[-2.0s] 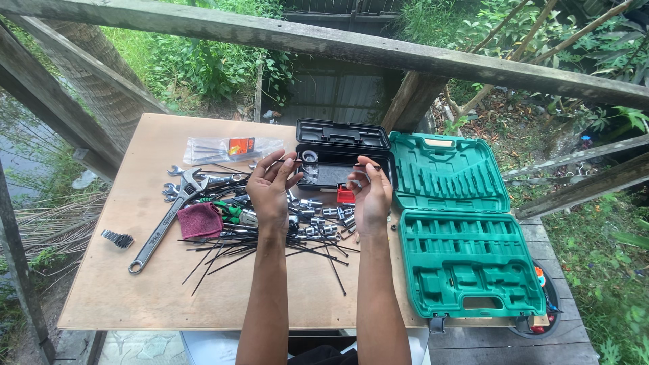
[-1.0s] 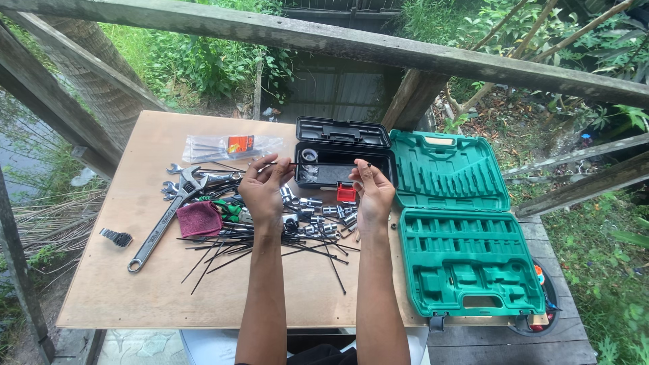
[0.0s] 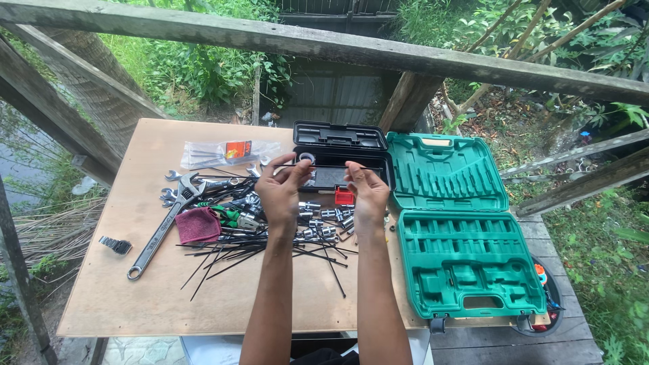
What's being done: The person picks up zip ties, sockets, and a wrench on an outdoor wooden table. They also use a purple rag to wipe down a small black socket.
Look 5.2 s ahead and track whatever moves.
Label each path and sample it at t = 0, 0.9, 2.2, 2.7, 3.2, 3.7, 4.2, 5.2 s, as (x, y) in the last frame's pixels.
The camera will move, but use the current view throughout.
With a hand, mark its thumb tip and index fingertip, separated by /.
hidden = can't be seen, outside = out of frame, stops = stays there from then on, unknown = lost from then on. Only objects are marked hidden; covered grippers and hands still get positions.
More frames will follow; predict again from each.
black zip tie: (327, 167) (321, 169) (324, 171) (312, 167) (298, 152) (302, 134) (316, 130) hidden
left hand: (304, 164)/(297, 155) (283, 163)/(277, 155) (318, 170)/(312, 164) (281, 165)/(272, 161) (245, 150)/(265, 149) (267, 163)/(257, 138) (270, 157)/(264, 125) (266, 164)/(259, 134)
right hand: (353, 169)/(348, 166) (367, 170)/(353, 169) (332, 170)/(323, 163) (354, 166)/(349, 166) (343, 147)/(345, 139) (340, 134)/(340, 128) (350, 131)/(352, 126) (269, 173)/(265, 166)

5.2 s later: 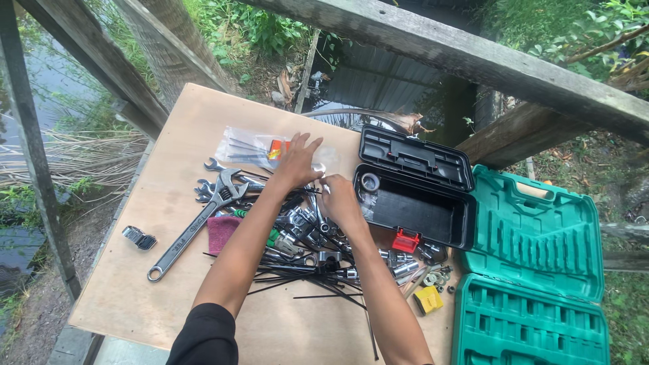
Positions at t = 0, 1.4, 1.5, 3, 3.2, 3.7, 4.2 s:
black zip tie: hidden (338, 204) (339, 209) (375, 223) (369, 224) (374, 223) (410, 232)
clear plastic bag with orange label: (272, 151) (277, 174) stops
left hand: (320, 175)/(320, 138) (318, 197)/(322, 190) (330, 200)/(333, 191) (365, 220)/(369, 221) (374, 226)/(378, 221) (370, 222)/(376, 223) (364, 222)/(370, 216)
right hand: (324, 190)/(320, 181) (340, 205)/(345, 193) (348, 203)/(354, 190) (477, 244)/(465, 235) (451, 249)/(435, 234) (462, 243)/(443, 233) (473, 247)/(453, 233)

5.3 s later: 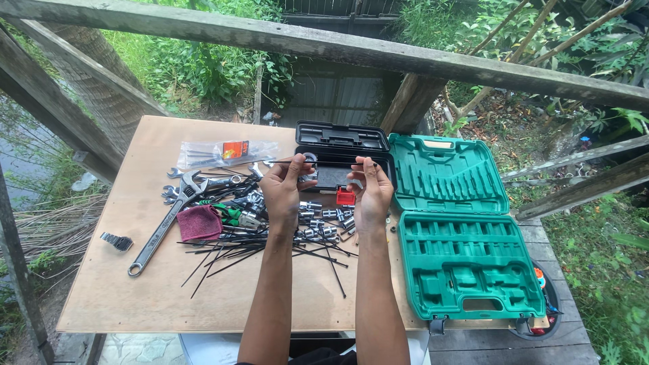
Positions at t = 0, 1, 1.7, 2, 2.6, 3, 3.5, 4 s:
left hand: (298, 157)/(305, 159) (317, 163)/(321, 164) (309, 163)/(314, 159) (320, 166)/(320, 161) (303, 165)/(296, 157) (301, 165)/(296, 158) (300, 160)/(299, 151) (310, 163)/(307, 153)
right hand: (370, 163)/(358, 161) (345, 168)/(341, 164) (365, 167)/(355, 163) (343, 168)/(332, 165) (358, 168)/(352, 168) (360, 168)/(353, 165) (358, 168)/(348, 165) (348, 168)/(336, 160)

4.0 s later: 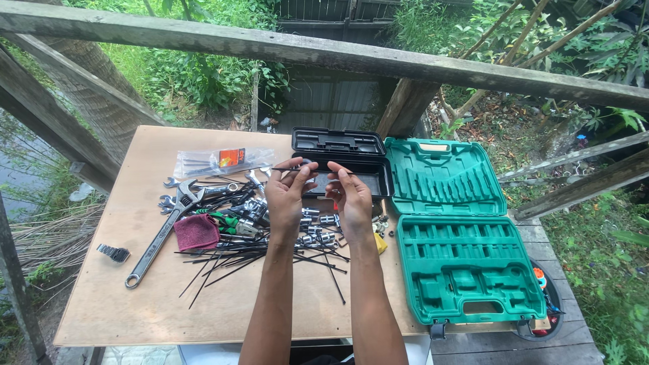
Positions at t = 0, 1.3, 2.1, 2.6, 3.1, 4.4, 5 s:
black zip tie: (321, 171) (337, 168) (313, 142) (317, 138) (244, 146) hidden hidden
black zip tie: hidden hidden hidden hidden hidden (234, 179) (259, 170)
left hand: (305, 168)/(302, 159) (287, 162)/(292, 154) (261, 166)/(253, 137) (259, 170)/(260, 138) (260, 154)/(253, 116) (216, 165)/(214, 153) (248, 174)/(247, 171)
right hand: (343, 172)/(332, 165) (373, 165)/(377, 158) (349, 139)/(349, 134) (354, 135)/(353, 131) (273, 140)/(266, 136) (251, 185)/(252, 180) (277, 173)/(280, 170)

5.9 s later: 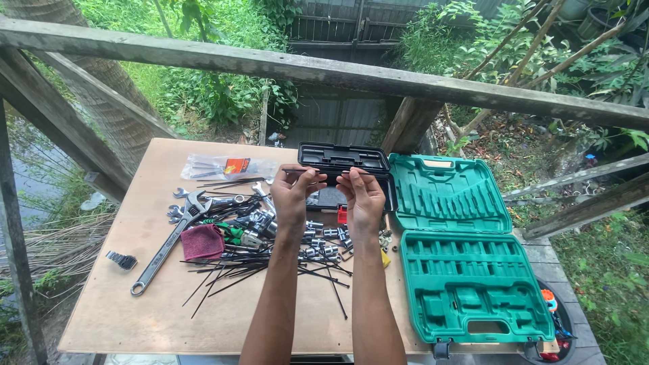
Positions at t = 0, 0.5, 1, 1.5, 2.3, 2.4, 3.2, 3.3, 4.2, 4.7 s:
black zip tie: (322, 172) (289, 176) (310, 177) (319, 176) (323, 177) (323, 179) (320, 180) (320, 180) (322, 185) (317, 182)
left hand: (311, 170)/(308, 168) (316, 177)/(322, 178) (285, 173)/(292, 178) (284, 175)/(292, 176) (292, 175)/(297, 167) (297, 176)/(301, 167) (289, 176)/(297, 172) (280, 176)/(300, 174) (318, 182)/(315, 177) (298, 179)/(287, 171)
right hand: (356, 175)/(353, 171) (337, 179)/(334, 176) (349, 179)/(344, 177) (358, 178)/(352, 174) (359, 178)/(352, 165) (352, 180)/(344, 168) (364, 179)/(349, 181) (370, 178)/(353, 180) (333, 184)/(328, 182) (350, 184)/(348, 182)

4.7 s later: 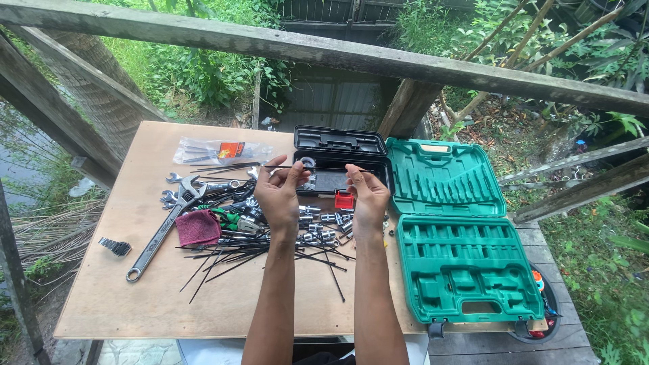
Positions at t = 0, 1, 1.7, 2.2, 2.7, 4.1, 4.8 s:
black zip tie: (317, 168) (336, 174) (373, 168) (321, 169) (319, 170) (306, 163) (312, 136)
left hand: (298, 165)/(287, 156) (321, 173)/(311, 164) (298, 163)/(302, 161) (305, 163)/(311, 167) (292, 165)/(310, 166) (257, 160)/(279, 164) (260, 169)/(255, 132)
right hand: (352, 170)/(349, 168) (340, 174)/(333, 168) (373, 168)/(367, 164) (356, 172)/(350, 168) (362, 171)/(355, 167) (340, 162)/(342, 157) (342, 137)/(342, 135)

